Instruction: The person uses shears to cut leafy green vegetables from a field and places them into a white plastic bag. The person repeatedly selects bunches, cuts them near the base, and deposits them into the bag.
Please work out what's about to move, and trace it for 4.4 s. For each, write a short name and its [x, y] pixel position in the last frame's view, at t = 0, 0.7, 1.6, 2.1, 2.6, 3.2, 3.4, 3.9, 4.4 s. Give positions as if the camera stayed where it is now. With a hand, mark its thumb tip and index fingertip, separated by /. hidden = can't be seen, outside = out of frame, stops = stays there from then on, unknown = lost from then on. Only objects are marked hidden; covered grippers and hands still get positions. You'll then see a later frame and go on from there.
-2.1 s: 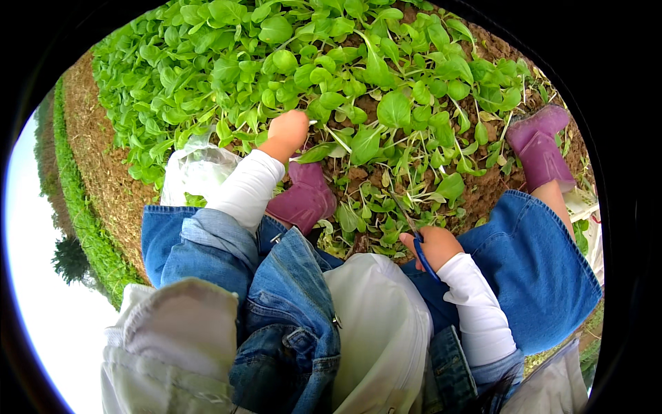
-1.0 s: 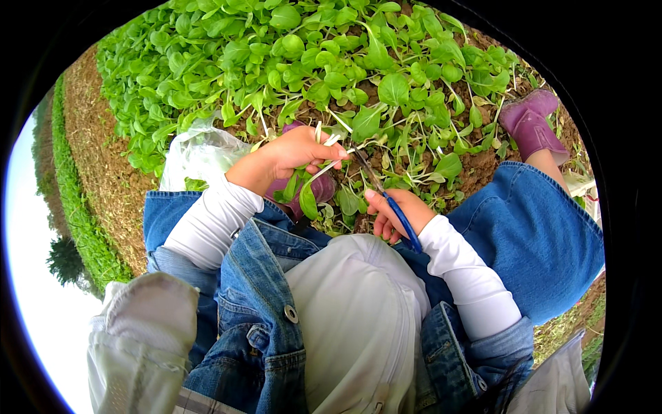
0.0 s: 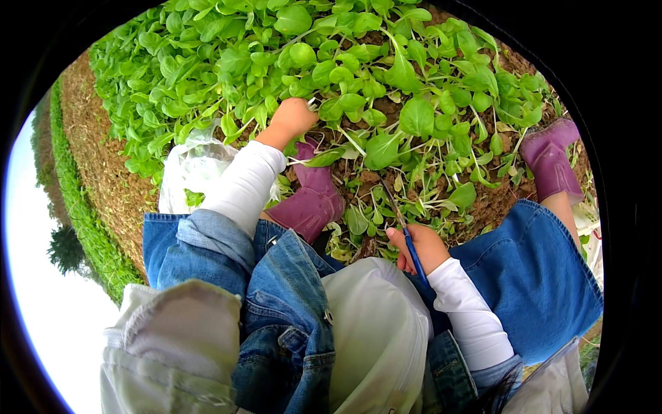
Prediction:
blue-handled shears: [404, 230] [403, 233] [394, 244] [398, 244] [403, 243] [403, 237] [402, 237] [399, 238] [406, 242]
bunch of leafy greens: [312, 106] [320, 102] [327, 197] [340, 198] [348, 182] [310, 112] [310, 110] [312, 115] [319, 175]
left hand: [314, 118]/[305, 116] [327, 119]/[316, 123] [353, 197]/[346, 200] [357, 206]/[352, 206] [345, 187]/[340, 180] [299, 113]/[298, 115] [300, 112]/[299, 112] [305, 123]/[300, 118] [356, 170]/[344, 178]
right hand: [388, 230]/[401, 252] [388, 235]/[399, 253] [377, 243]/[386, 259] [383, 243]/[390, 263] [389, 243]/[405, 264] [389, 239]/[405, 254] [388, 238]/[402, 256] [386, 240]/[400, 254] [387, 243]/[397, 260]

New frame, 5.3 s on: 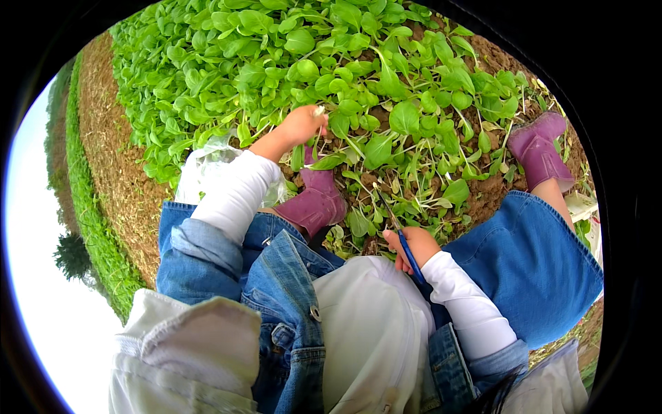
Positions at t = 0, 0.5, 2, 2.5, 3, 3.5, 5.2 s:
bunch of leafy greens: [317, 119] [343, 124] [335, 158] [329, 195] [347, 211] [312, 135] [341, 194]
left hand: [327, 121]/[323, 130] [350, 129]/[345, 129] [327, 162]/[335, 152] [356, 179]/[359, 184] [368, 200]/[367, 205] [314, 128]/[316, 120] [375, 191]/[364, 191]
right hand: [385, 231]/[399, 259] [383, 229]/[393, 250] [379, 232]/[391, 247] [384, 236]/[394, 252] [389, 238]/[402, 263] [389, 235]/[403, 254] [390, 236]/[403, 253]

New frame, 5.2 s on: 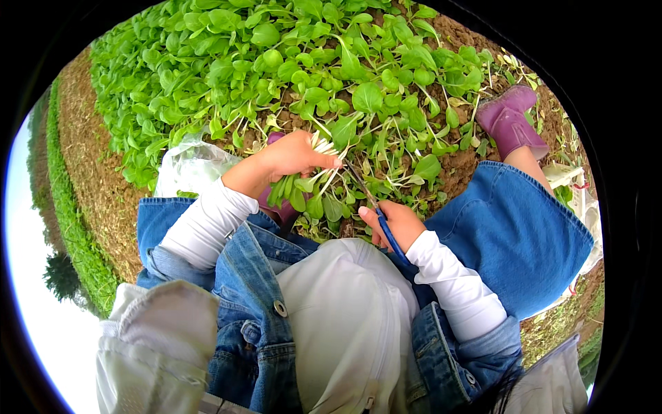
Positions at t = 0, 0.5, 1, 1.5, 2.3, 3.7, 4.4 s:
blue-handled shears: [378, 210] [380, 208] [378, 206] [378, 209] [422, 177] [446, 160] [420, 164]
bunch of leafy greens: [308, 171] [312, 167] [314, 170] [322, 178] [333, 169] [352, 175] [334, 148]
left hand: [341, 165]/[331, 167] [341, 150]/[341, 160] [343, 159]/[341, 167] [352, 174]/[341, 176] [347, 134]/[353, 141] [378, 167]/[377, 162] [344, 121]/[349, 116]
right hand: [361, 209]/[377, 228] [362, 207]/[376, 229] [360, 204]/[371, 228] [360, 205]/[373, 229] [389, 170]/[398, 167] [423, 145]/[439, 148] [401, 170]/[411, 167]

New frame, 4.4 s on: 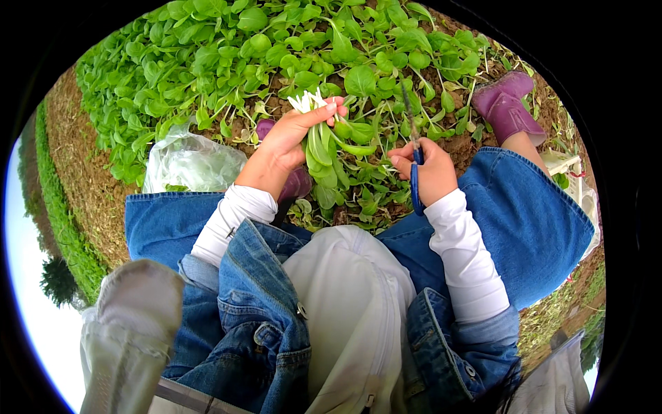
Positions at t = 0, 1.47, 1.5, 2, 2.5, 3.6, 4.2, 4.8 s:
blue-handled shears: [416, 150] [393, 166] [397, 166] [397, 170] [412, 165] [376, 170] [371, 179] [370, 184]
bunch of leafy greens: [326, 135] [326, 122] [323, 121] [306, 122] [292, 127] [229, 107] [325, 79] [314, 75]
left hand: [335, 106]/[341, 101] [314, 97]/[316, 93] [308, 95]/[308, 90] [282, 73]/[285, 72] [266, 69]/[267, 70] [230, 82]/[231, 89] [322, 84]/[316, 83] [322, 83]/[313, 88]
right hand: [397, 156]/[406, 153] [357, 165]/[380, 160] [359, 166]/[382, 161] [365, 167]/[387, 158] [373, 162]/[395, 156] [370, 177]/[385, 169] [363, 181]/[376, 170] [362, 184]/[376, 172]

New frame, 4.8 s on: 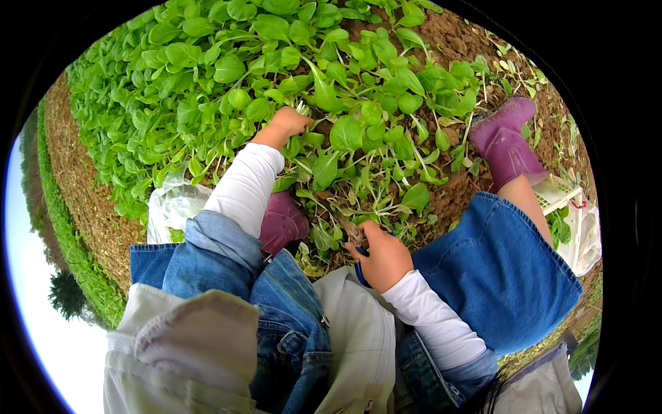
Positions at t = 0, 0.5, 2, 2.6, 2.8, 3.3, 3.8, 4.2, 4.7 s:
blue-handled shears: [358, 246] [368, 245] [375, 244] [376, 243] [377, 245] [377, 252] [375, 249] [376, 249] [429, 218]
bunch of leafy greens: [301, 115] [281, 165] [340, 147] [282, 134] [338, 141] [350, 114] [355, 112] [359, 112] [316, 157]
left hand: [310, 124]/[301, 129] [304, 152]/[307, 158] [345, 154]/[345, 154] [270, 132]/[285, 116] [331, 131]/[343, 121] [345, 110]/[346, 105] [351, 112]/[347, 109] [354, 115]/[348, 112] [338, 156]/[341, 157]
right hand: [349, 247]/[363, 233] [348, 252]/[363, 254] [362, 246]/[384, 251] [363, 249]/[385, 251] [365, 250]/[387, 252] [363, 250]/[385, 252] [363, 250]/[384, 251] [364, 250]/[385, 251] [406, 220]/[411, 222]

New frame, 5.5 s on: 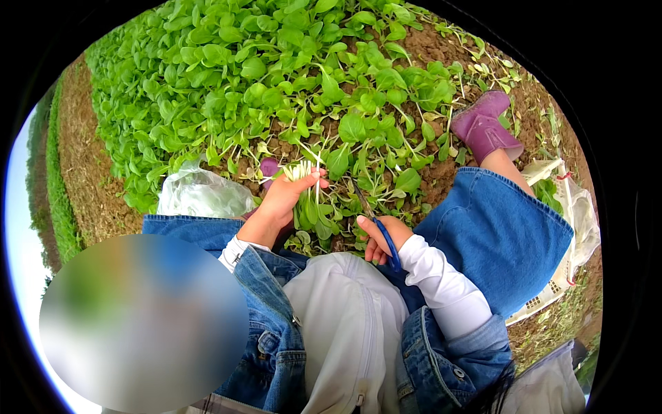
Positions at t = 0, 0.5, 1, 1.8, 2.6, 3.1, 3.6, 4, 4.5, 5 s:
blue-handled shears: [375, 221] [362, 228] [384, 202] [397, 189] [371, 213] [361, 233] [464, 183] [508, 184] [501, 187] [494, 191]
bunch of leafy greens: [309, 193] [314, 202] [292, 170] [323, 136] [298, 159] [308, 207] [358, 164] [355, 213] [363, 148] [345, 143]
left hand: [318, 174]/[323, 172] [332, 199]/[331, 197] [306, 156]/[306, 160] [331, 138]/[329, 136] [319, 160]/[317, 162] [326, 208]/[324, 210] [360, 171]/[360, 163] [347, 218]/[348, 215] [363, 154]/[356, 149] [355, 153]/[345, 151]
right hand: [356, 218]/[364, 242] [348, 228]/[365, 246] [370, 201]/[387, 219] [380, 183]/[386, 206] [354, 210]/[368, 230] [351, 234]/[369, 255] [441, 178]/[448, 200] [488, 183]/[492, 194] [483, 190]/[490, 198] [474, 193]/[486, 197]

